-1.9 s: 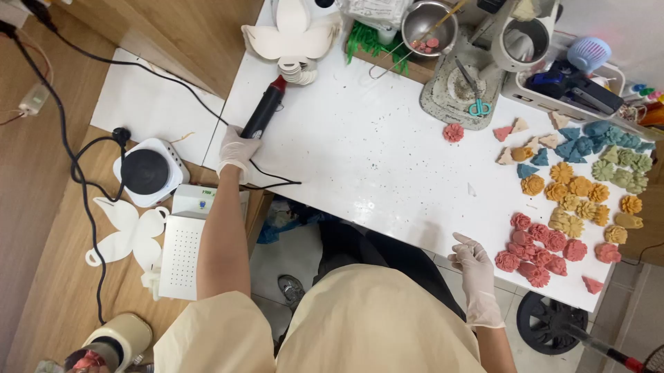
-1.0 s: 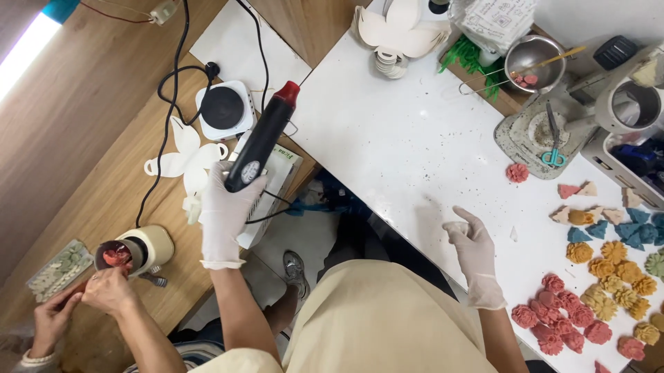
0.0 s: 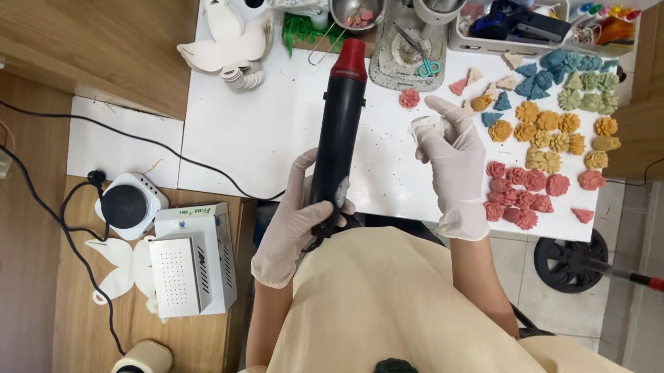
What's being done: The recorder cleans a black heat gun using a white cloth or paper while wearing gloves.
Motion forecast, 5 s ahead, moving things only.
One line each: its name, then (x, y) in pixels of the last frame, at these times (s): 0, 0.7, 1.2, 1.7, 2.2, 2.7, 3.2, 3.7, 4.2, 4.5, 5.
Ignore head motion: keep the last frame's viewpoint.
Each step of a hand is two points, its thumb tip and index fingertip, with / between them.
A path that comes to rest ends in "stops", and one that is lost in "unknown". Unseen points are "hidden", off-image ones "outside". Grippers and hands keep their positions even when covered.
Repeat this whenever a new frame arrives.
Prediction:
black heat gun with red nozzle: (337, 140) (403, 186) (411, 186) (412, 188) (413, 194) (410, 194) (416, 194) (434, 190) (441, 187) (447, 190) (429, 181)
crumpled white tissue: (425, 130) (440, 101) (444, 113) (449, 119) (460, 132) (458, 136) (464, 137) (476, 134) (481, 131) (470, 130) (469, 129)
left hand: (331, 193)/(325, 151) (386, 256)/(391, 184) (395, 250)/(394, 185) (392, 253)/(399, 187) (386, 251)/(399, 198) (365, 231)/(393, 200) (368, 232)/(399, 200) (386, 220)/(420, 209) (393, 211)/(428, 206) (408, 230)/(433, 201) (422, 242)/(419, 176)
right hand: (423, 126)/(429, 104) (457, 111)/(446, 92) (460, 125)/(447, 108) (464, 135)/(451, 120) (472, 143)/(458, 131) (475, 153)/(463, 135) (475, 156)/(469, 137) (488, 153)/(482, 136) (500, 152)/(488, 133) (491, 147)/(478, 131) (473, 148)/(473, 126)

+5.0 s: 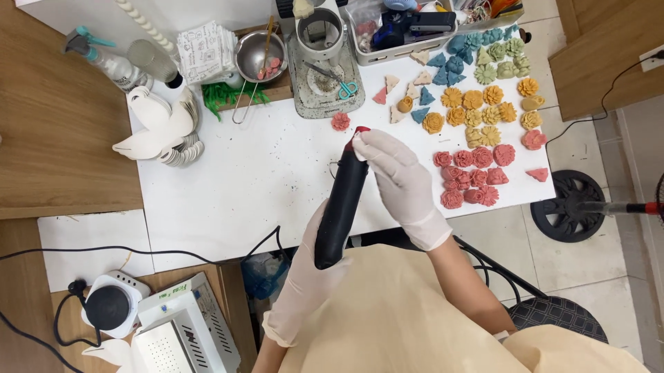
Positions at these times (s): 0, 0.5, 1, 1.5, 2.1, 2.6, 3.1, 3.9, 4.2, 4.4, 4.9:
black heat gun with red nozzle: (342, 203) (339, 204) (333, 198) (332, 198) (322, 195) (314, 186) (297, 182) (293, 174) (303, 178) (302, 187) (284, 174)
crumpled white tissue: (359, 146) (338, 183) (313, 246) (325, 189) (313, 232) (313, 206) (300, 190) (302, 246) (302, 175) (297, 213) (307, 197)
left hand: (353, 263)/(333, 201) (333, 257)/(313, 208) (334, 254)/(295, 206) (331, 252)/(297, 207) (323, 254)/(296, 201) (324, 255)/(298, 198) (257, 216)/(295, 200) (267, 202)/(305, 200) (278, 203)/(318, 214) (274, 211)/(303, 222) (261, 205)/(300, 208)
right hand: (371, 161)/(359, 144) (360, 192)/(336, 177) (345, 262)/(314, 251) (348, 204)/(321, 189) (334, 247)/(315, 242) (337, 229)/(311, 214) (322, 210)/(296, 193) (327, 259)/(302, 251) (320, 195)/(302, 179) (322, 216)/(299, 206) (314, 221)/(300, 203)

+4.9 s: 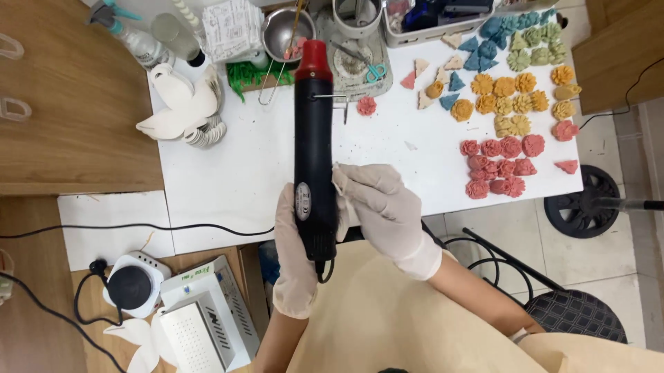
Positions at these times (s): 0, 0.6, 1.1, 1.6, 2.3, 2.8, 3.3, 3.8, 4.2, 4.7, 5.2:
black heat gun with red nozzle: (313, 155) (317, 160) (330, 166) (313, 169) (337, 175) (333, 169) (315, 164) (325, 160) (323, 159) (303, 163) (299, 151)
crumpled white tissue: (339, 179) (355, 171) (385, 159) (328, 205) (334, 152) (328, 180) (319, 208) (324, 220) (319, 199) (299, 228) (296, 179)
left hand: (289, 187)/(329, 191) (289, 183)/(331, 189) (301, 190)/(338, 185) (284, 197)/(313, 190) (315, 209)/(329, 177) (356, 237)/(318, 175) (344, 231)/(295, 173) (355, 236)/(298, 169) (305, 203)/(315, 169) (280, 195)/(321, 194) (274, 191)/(305, 187)
right hand: (345, 204)/(333, 185) (360, 175)/(349, 161) (374, 157)/(393, 152) (345, 211)/(333, 189) (347, 183)/(325, 154) (348, 202)/(327, 179) (340, 222)/(325, 201) (349, 234)/(323, 208) (339, 213)/(316, 198) (318, 224)/(301, 203) (319, 197)/(302, 177)

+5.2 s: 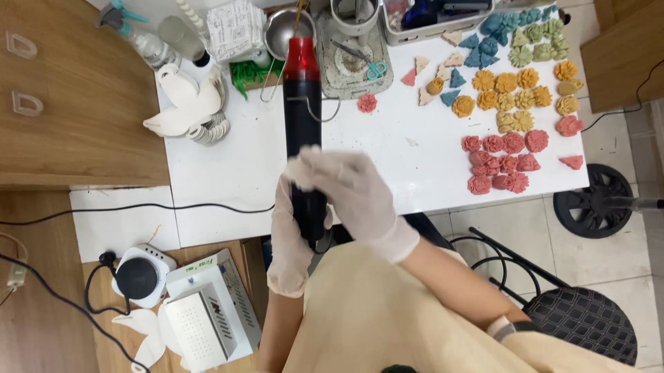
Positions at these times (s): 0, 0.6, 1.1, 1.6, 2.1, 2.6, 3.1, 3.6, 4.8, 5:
black heat gun with red nozzle: (304, 143) (322, 155) (331, 153) (352, 177) (364, 181) (396, 175) (392, 170) (356, 166) (346, 147) (351, 148)
crumpled white tissue: (301, 169) (317, 162) (395, 149) (419, 99) (421, 96) (431, 93) (422, 87) (397, 86) (384, 80) (385, 79)
left hand: (279, 181)/(310, 179) (298, 182)/(316, 159) (308, 188)/(324, 150) (309, 230)/(335, 160) (321, 215)/(343, 166) (354, 212)/(371, 163) (358, 208)/(371, 159) (317, 201)/(338, 154) (297, 173)/(333, 131) (305, 182)/(337, 130)
right hand: (323, 187)/(306, 166) (334, 181)/(317, 155) (403, 162)/(392, 136) (421, 111)/(419, 89) (425, 102)/(418, 85) (438, 101)/(427, 85) (441, 106)/(421, 84) (424, 83)/(398, 78) (392, 78)/(383, 81) (392, 75)/(380, 83)

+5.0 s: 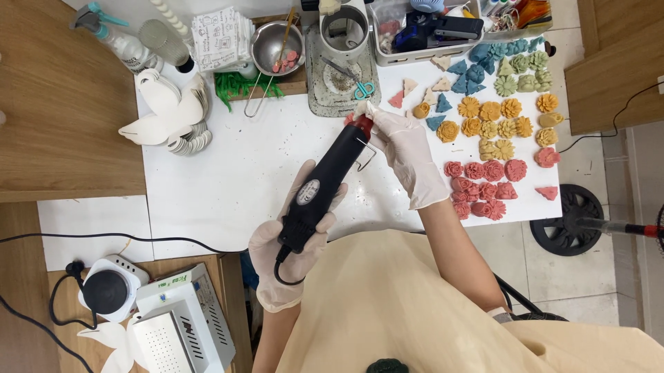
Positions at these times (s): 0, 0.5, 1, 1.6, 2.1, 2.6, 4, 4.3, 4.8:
black heat gun with red nozzle: (325, 184) (323, 199) (328, 195) (342, 188) (337, 188) (341, 190) (349, 228) (334, 221) (337, 226)
crumpled white tissue: (365, 110) (358, 136) (353, 164) (367, 156) (358, 155) (362, 155) (390, 219) (459, 151) (378, 210)
left hand: (274, 220)/(312, 162) (326, 215)/(311, 180) (343, 218)/(316, 179) (359, 227)/(321, 183) (367, 226)/(319, 189) (365, 226)/(318, 185) (309, 253)/(356, 247) (295, 254)/(346, 248) (299, 244)/(327, 275)
right hand: (372, 107)/(361, 112) (367, 142)/(362, 124) (357, 161)/(359, 154) (372, 158)/(375, 151) (363, 160)/(364, 143) (359, 155)/(367, 153) (428, 223)/(409, 209) (448, 155)/(444, 160) (379, 218)/(380, 195)

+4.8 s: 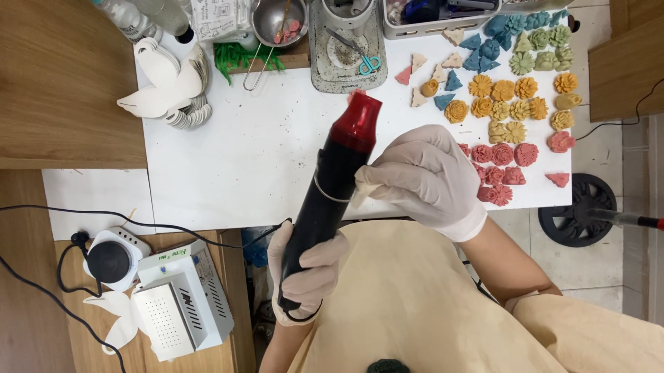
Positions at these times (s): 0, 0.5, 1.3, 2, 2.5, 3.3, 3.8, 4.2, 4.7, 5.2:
black heat gun with red nozzle: (325, 201) (313, 185) (325, 212) (321, 216) (339, 203) (338, 183) (335, 181) (329, 173) (323, 193) (343, 166)
crumpled white tissue: (365, 184) (355, 211) (365, 145) (356, 133) (353, 134) (368, 111) (365, 111) (355, 100) (340, 93) (385, 103)
left hand: (285, 218)/(311, 251) (279, 207)/(306, 239) (292, 243)/(331, 197) (311, 258)/(314, 195) (337, 259)/(312, 203) (348, 240)/(313, 193) (336, 224)/(320, 195) (339, 222)/(304, 177) (291, 234)/(335, 222) (355, 222)/(319, 180)
right hand: (367, 193)/(368, 168) (373, 196)/(371, 184) (369, 146)/(372, 134) (353, 142)/(348, 122) (359, 129)/(350, 127) (375, 128)/(370, 131) (363, 117)/(371, 104) (359, 108)/(349, 101) (353, 107)/(309, 108) (389, 136)/(373, 138)

